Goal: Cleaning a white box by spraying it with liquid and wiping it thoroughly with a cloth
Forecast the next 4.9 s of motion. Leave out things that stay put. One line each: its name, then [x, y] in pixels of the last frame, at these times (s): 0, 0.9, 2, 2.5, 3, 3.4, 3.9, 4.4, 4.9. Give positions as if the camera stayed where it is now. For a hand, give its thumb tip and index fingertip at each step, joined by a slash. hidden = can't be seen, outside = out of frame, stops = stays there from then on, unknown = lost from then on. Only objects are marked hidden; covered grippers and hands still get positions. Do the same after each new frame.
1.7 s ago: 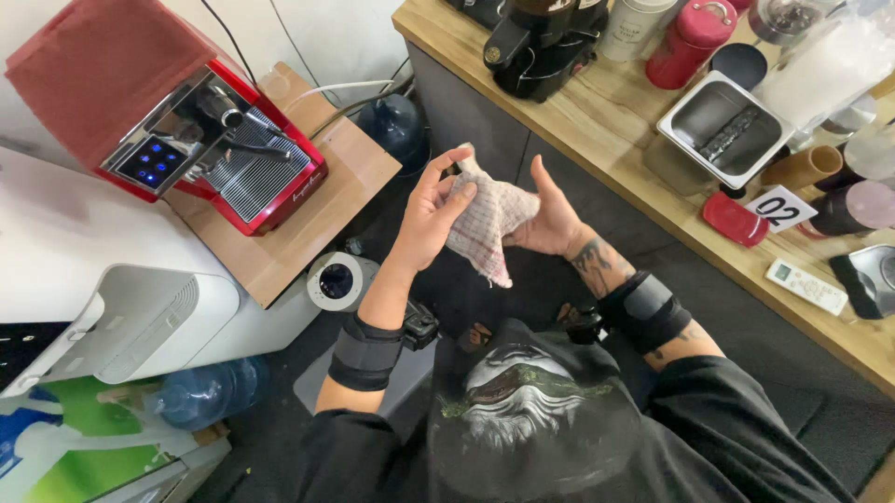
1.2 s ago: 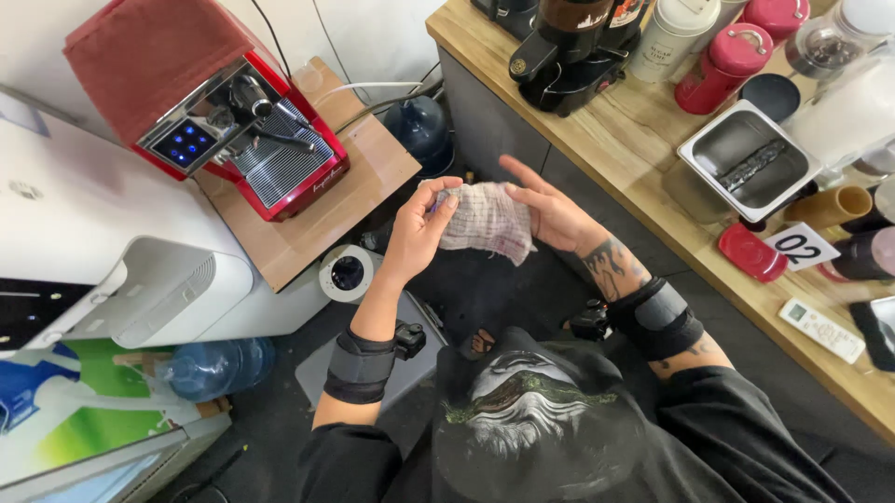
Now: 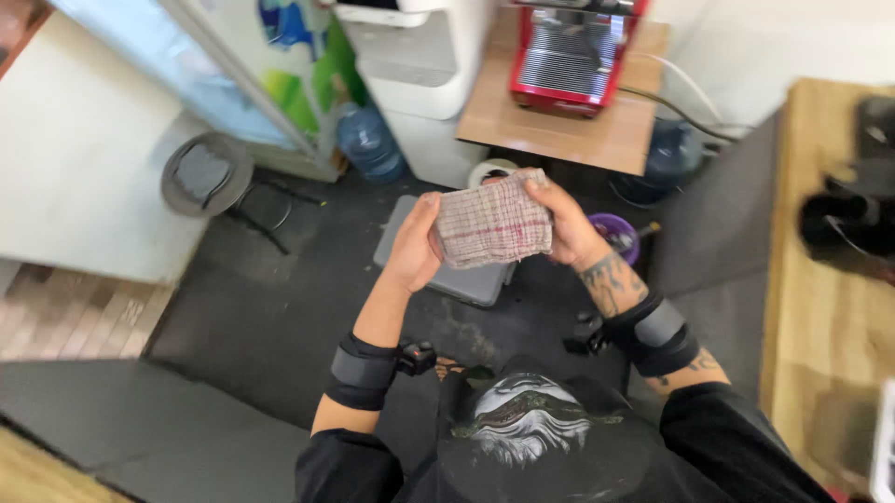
checkered cloth: [492, 224] [304, 115] outside outside outside outside outside outside outside
left hand: [431, 198]/[449, 200] [237, 113]/[227, 102] outside outside unknown
right hand: [526, 188]/[506, 185] [307, 74]/[282, 97] outside outside outside outside outside outside outside

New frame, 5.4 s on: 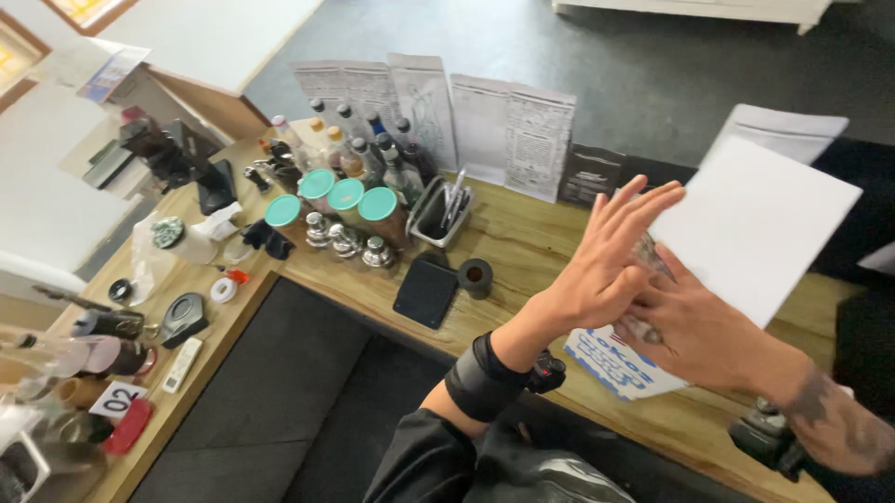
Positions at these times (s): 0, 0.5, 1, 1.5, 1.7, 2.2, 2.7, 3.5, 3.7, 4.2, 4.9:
checkered cloth: [643, 272] [673, 314] [805, 220] [797, 259] [759, 290] [820, 219] [743, 322] [717, 376] [705, 374] [779, 248] [842, 208]
white box with blue lettering: [734, 251] [730, 229] [804, 250] outside outside outside [819, 249] [720, 233] [717, 232] [706, 253] [734, 235]
left hand: [642, 273]/[657, 195] [699, 306]/[720, 228] [760, 324]/[752, 207] [810, 313]/[795, 213] [815, 320]/[793, 212] [820, 343]/[808, 225] [765, 338]/[776, 233] [746, 334]/[753, 230] [756, 336]/[755, 230] [746, 363]/[752, 244] [654, 306]/[630, 220]
right hand: [625, 342]/[602, 312] [645, 390]/[625, 331] [791, 282]/[770, 243] [751, 315]/[786, 261] [720, 359]/[756, 301] [783, 244]/[770, 223] [713, 362]/[736, 322] [698, 391]/[710, 357] [652, 395]/[698, 361] [775, 274]/[770, 241] [862, 206]/[824, 206]

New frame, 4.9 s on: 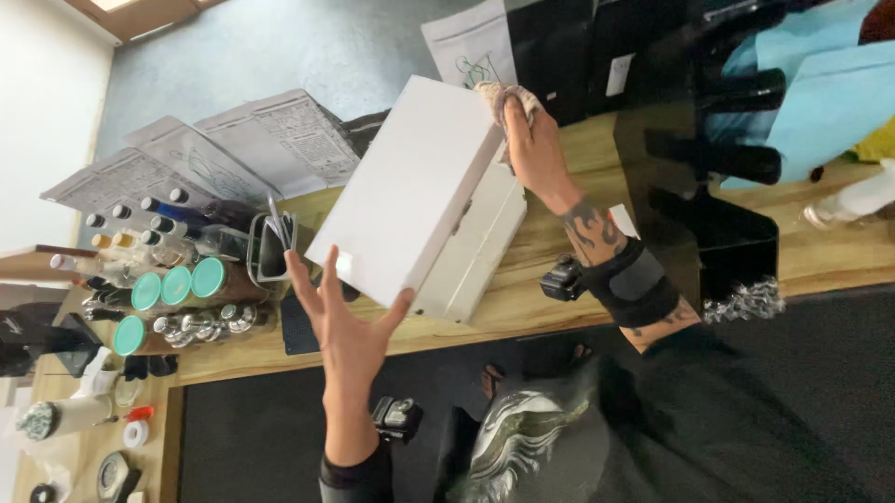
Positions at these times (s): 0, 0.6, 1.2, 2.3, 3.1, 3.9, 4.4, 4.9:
checkered cloth: [506, 103] [536, 220] [540, 200] [547, 233] [559, 292] [556, 247] [531, 157] [531, 140]
white box with blue lettering: [420, 203] [457, 211] [478, 202] [485, 195] [469, 215] [470, 212] [478, 197] [459, 194]
left hand: [410, 294]/[334, 246] [383, 202]/[354, 180] [433, 187]/[385, 152] [434, 170]/[388, 138] [428, 176]/[384, 143] [428, 175]/[391, 149] [432, 164]/[393, 139] [426, 162]/[386, 139]
right hand: [511, 99]/[500, 105] [533, 275]/[536, 223] [531, 217]/[523, 195] [544, 246]/[538, 225] [574, 286]/[568, 272] [555, 242]/[548, 238] [532, 174]/[532, 155] [543, 169]/[533, 139]

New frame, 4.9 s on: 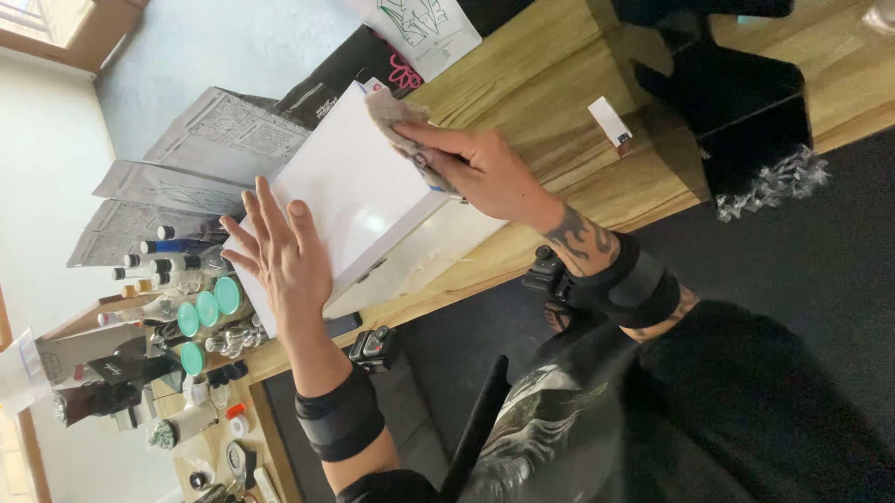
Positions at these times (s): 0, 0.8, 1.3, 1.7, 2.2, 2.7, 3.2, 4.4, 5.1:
checkered cloth: [401, 129] [422, 199] [417, 192] [353, 303] [341, 321] [401, 307] [383, 313] [381, 327] [428, 280]
white box with blue lettering: [357, 210] [384, 223] [365, 225] [370, 220] [370, 210] [372, 224] [378, 221] [369, 228] [371, 239]
left hand: [293, 202]/[258, 180] [348, 255]/[277, 206] [331, 251]/[267, 204] [318, 252]/[262, 203] [314, 249]/[266, 199] [315, 252]/[263, 201] [319, 248]/[266, 197] stops
right hand: [429, 156]/[403, 126] [425, 239]/[410, 218] [418, 217]/[415, 199] [369, 319]/[345, 316] [358, 339]/[332, 338] [413, 318]/[398, 312] [389, 330]/[377, 318] [395, 340]/[379, 337] [438, 283]/[435, 279]

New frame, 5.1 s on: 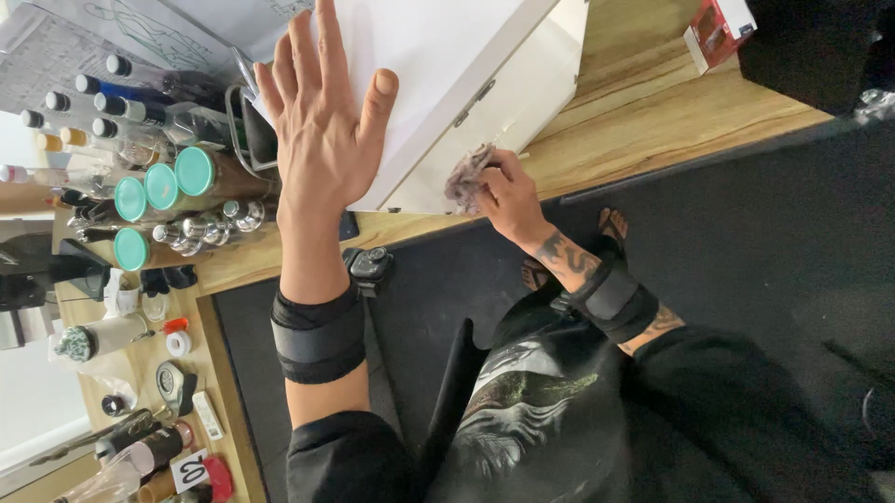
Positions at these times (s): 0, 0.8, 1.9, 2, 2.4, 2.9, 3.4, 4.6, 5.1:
checkered cloth: [468, 179] [480, 195] [501, 151] [504, 156] [500, 136] [492, 95] [491, 31] [573, 103] [574, 110]
white box with blue lettering: [447, 84] [463, 52] [488, 31] [484, 34] [481, 33] [475, 23] [483, 32] [478, 51] [457, 58]
left hand: [393, 82]/[321, 1] [388, 55]/outside [385, 47]/outside [386, 49]/outside [388, 51]/outside [382, 53]/outside [389, 60]/outside [410, 79]/[340, 2] [396, 84]/[320, 13]
right hand: [478, 185]/[478, 178] [491, 196]/[486, 186] [503, 155]/[512, 132] [509, 159]/[516, 135] [500, 155]/[510, 126] [502, 117]/[506, 90] [513, 68]/[509, 37] [572, 105]/[585, 94] [574, 113]/[576, 114]

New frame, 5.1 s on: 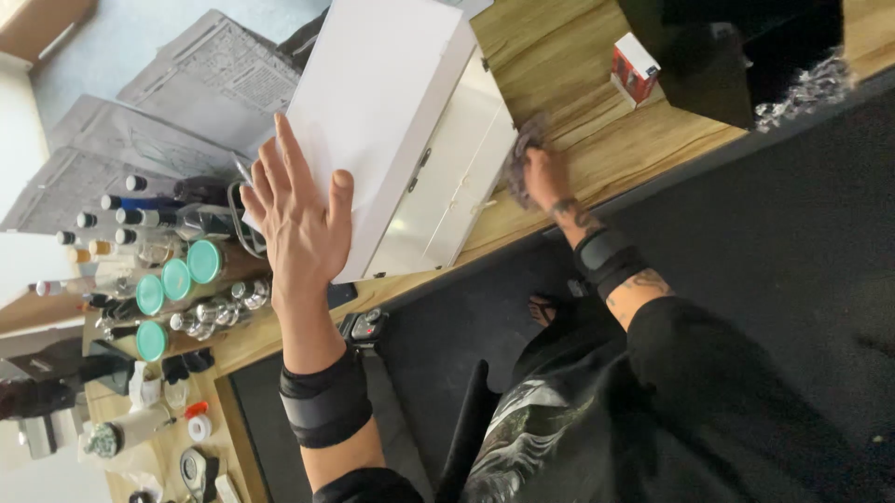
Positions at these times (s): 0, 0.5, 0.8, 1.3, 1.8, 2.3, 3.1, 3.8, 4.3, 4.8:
checkered cloth: [524, 156] [448, 272] [444, 325] [437, 319] [363, 355] [268, 410] [252, 374] [275, 403] [265, 405] [264, 401]
white box with blue lettering: [396, 140] [333, 180] [302, 220] [236, 324] [236, 324] [223, 351] [230, 330] [227, 334] [219, 341] [218, 351]
left hand: [346, 168]/[277, 119] [322, 172]/[218, 149] [303, 174]/[208, 169] [189, 325]/[143, 293] [358, 384]/[317, 357] [301, 402]/[272, 386] [359, 394]/[249, 348] [341, 424]/[263, 372] [340, 421]/[246, 377] [339, 422]/[251, 366]
right hand: [525, 159]/[526, 160] [442, 267]/[442, 253] [439, 318]/[433, 310] [441, 305]/[417, 297] [405, 326]/[382, 331] [171, 351]/[170, 325] [154, 360]/[137, 328] [143, 367]/[126, 327] [134, 377]/[120, 337] [130, 392]/[115, 349]

